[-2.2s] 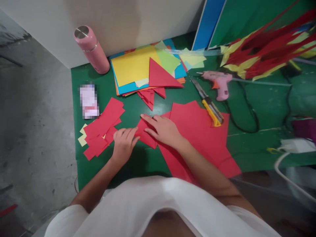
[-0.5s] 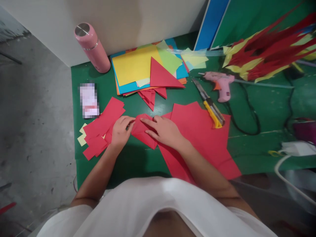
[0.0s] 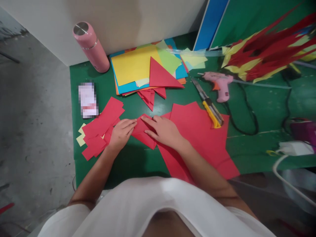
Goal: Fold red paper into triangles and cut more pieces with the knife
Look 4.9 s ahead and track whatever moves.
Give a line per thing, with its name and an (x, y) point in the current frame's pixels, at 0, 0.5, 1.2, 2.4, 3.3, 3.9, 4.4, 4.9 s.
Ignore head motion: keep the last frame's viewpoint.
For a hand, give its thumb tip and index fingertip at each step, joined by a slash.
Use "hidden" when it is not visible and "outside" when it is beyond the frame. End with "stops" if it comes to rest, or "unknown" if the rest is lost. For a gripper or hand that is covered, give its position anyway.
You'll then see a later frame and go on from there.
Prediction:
left hand: (135, 126)/(139, 124) (135, 126)/(139, 124) (135, 127)/(139, 124) (134, 128)/(138, 125) (129, 131)/(134, 128) (132, 126)/(130, 123) (140, 128)/(140, 126) (145, 133)/(142, 127)
right hand: (145, 129)/(142, 117) (145, 130)/(142, 115) (144, 130)/(142, 115) (143, 129)/(143, 114) (143, 129)/(144, 113) (142, 132)/(141, 117) (150, 123)/(147, 112) (155, 119)/(150, 113)

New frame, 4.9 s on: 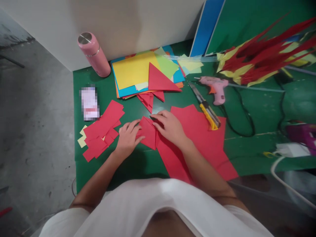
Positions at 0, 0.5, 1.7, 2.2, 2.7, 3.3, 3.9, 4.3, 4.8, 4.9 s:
folded red paper: (148, 133) (148, 133) (149, 131) (152, 123) (151, 123) (152, 122) (151, 127) (151, 123) stops
left hand: (145, 135)/(142, 129) (144, 135)/(144, 122) (144, 131)/(143, 129) (144, 124)/(144, 122) (141, 121)/(137, 118) (135, 120)/(137, 119) (137, 135)/(141, 134) (143, 129)/(141, 131) (141, 126)/(142, 123) (141, 126)/(143, 123)
right hand: (154, 121)/(150, 116) (152, 122)/(148, 118) (155, 122)/(152, 115) (158, 117)/(163, 124) (161, 120)/(160, 121) (164, 119)/(161, 117) (163, 130)/(158, 131) (161, 128)/(160, 131) (159, 123)/(158, 120) (158, 123)/(157, 120)

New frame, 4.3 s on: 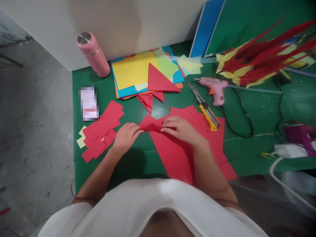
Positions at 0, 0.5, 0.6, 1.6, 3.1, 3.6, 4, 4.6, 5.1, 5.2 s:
left hand: (142, 130)/(140, 131) (140, 127)/(141, 124) (141, 127)/(142, 123) (145, 129)/(150, 128) (145, 124)/(142, 124) (142, 125)/(139, 124) (140, 124)/(140, 126) (143, 126)/(137, 120) (143, 125)/(135, 119) (144, 125)/(138, 122)
right hand: (160, 128)/(159, 131) (158, 124)/(158, 121) (158, 124)/(157, 120) (154, 126)/(152, 123) (162, 115)/(161, 119) (164, 117)/(163, 121) (163, 117)/(162, 122) (164, 116)/(162, 118) (163, 119)/(161, 120) (163, 120)/(161, 122)

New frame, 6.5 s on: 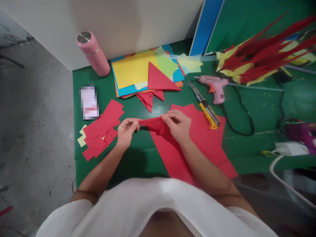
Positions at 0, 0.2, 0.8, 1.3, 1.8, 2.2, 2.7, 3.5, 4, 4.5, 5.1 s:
folded red paper: (155, 125) (153, 126) (149, 124) (148, 122) (146, 122) (147, 123) (146, 121) (148, 123) (149, 124) (149, 126) (149, 129)
left hand: (139, 121)/(137, 122) (145, 126)/(140, 121) (144, 125)/(147, 125) (139, 124)/(143, 122) (139, 124)/(142, 122) (140, 123)/(144, 122) (141, 123)/(144, 122) (141, 124)/(143, 124) (142, 124)/(144, 117) (144, 126)/(148, 124) (143, 127)/(146, 127)
right hand: (162, 115)/(161, 117) (158, 117)/(157, 119) (154, 120)/(150, 113) (158, 119)/(153, 117) (157, 122)/(154, 124) (156, 123)/(152, 125) (145, 133)/(139, 133) (160, 121)/(162, 124) (156, 122)/(153, 117) (154, 124)/(152, 125) (155, 126)/(154, 127)

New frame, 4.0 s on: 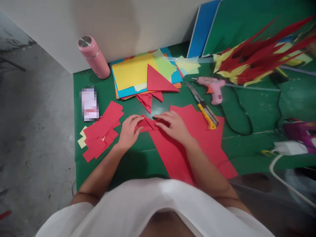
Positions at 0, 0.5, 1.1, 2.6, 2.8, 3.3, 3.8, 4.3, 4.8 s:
folded red paper: (149, 124) (149, 127) (148, 129) stops
left hand: (142, 125)/(144, 118) (144, 127)/(147, 125) (142, 128)/(146, 128) (143, 129)/(145, 130) (144, 129)/(145, 129) (142, 131)/(147, 134) (141, 132)/(147, 134) (141, 132)/(148, 133) (143, 132)/(146, 135)
right hand: (156, 122)/(153, 118) (154, 125)/(151, 126) (155, 127)/(153, 128) (155, 127)/(153, 129) (154, 128)/(153, 128) (155, 130)/(152, 133) stops

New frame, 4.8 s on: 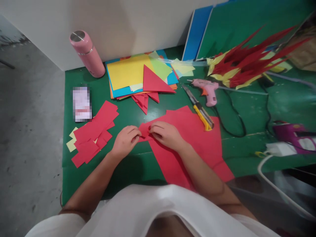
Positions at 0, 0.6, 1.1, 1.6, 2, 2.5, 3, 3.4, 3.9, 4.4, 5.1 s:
left hand: (138, 133)/(141, 137) (139, 134)/(144, 136) (141, 134)/(144, 134) (139, 132)/(141, 136) (141, 135)/(143, 135) (141, 136)/(144, 135) (142, 137)/(145, 136) (143, 138)/(144, 138) (145, 139)/(144, 140) (140, 146)/(147, 140) (142, 147)/(146, 139)
right hand: (151, 131)/(149, 134) (153, 132)/(150, 136) (150, 132)/(147, 134) (150, 129)/(149, 131) (153, 133)/(149, 132) (152, 135)/(148, 134) (152, 135)/(146, 133) (152, 136)/(146, 134) (152, 136)/(146, 135) (151, 137)/(146, 136) (150, 134)/(139, 133)

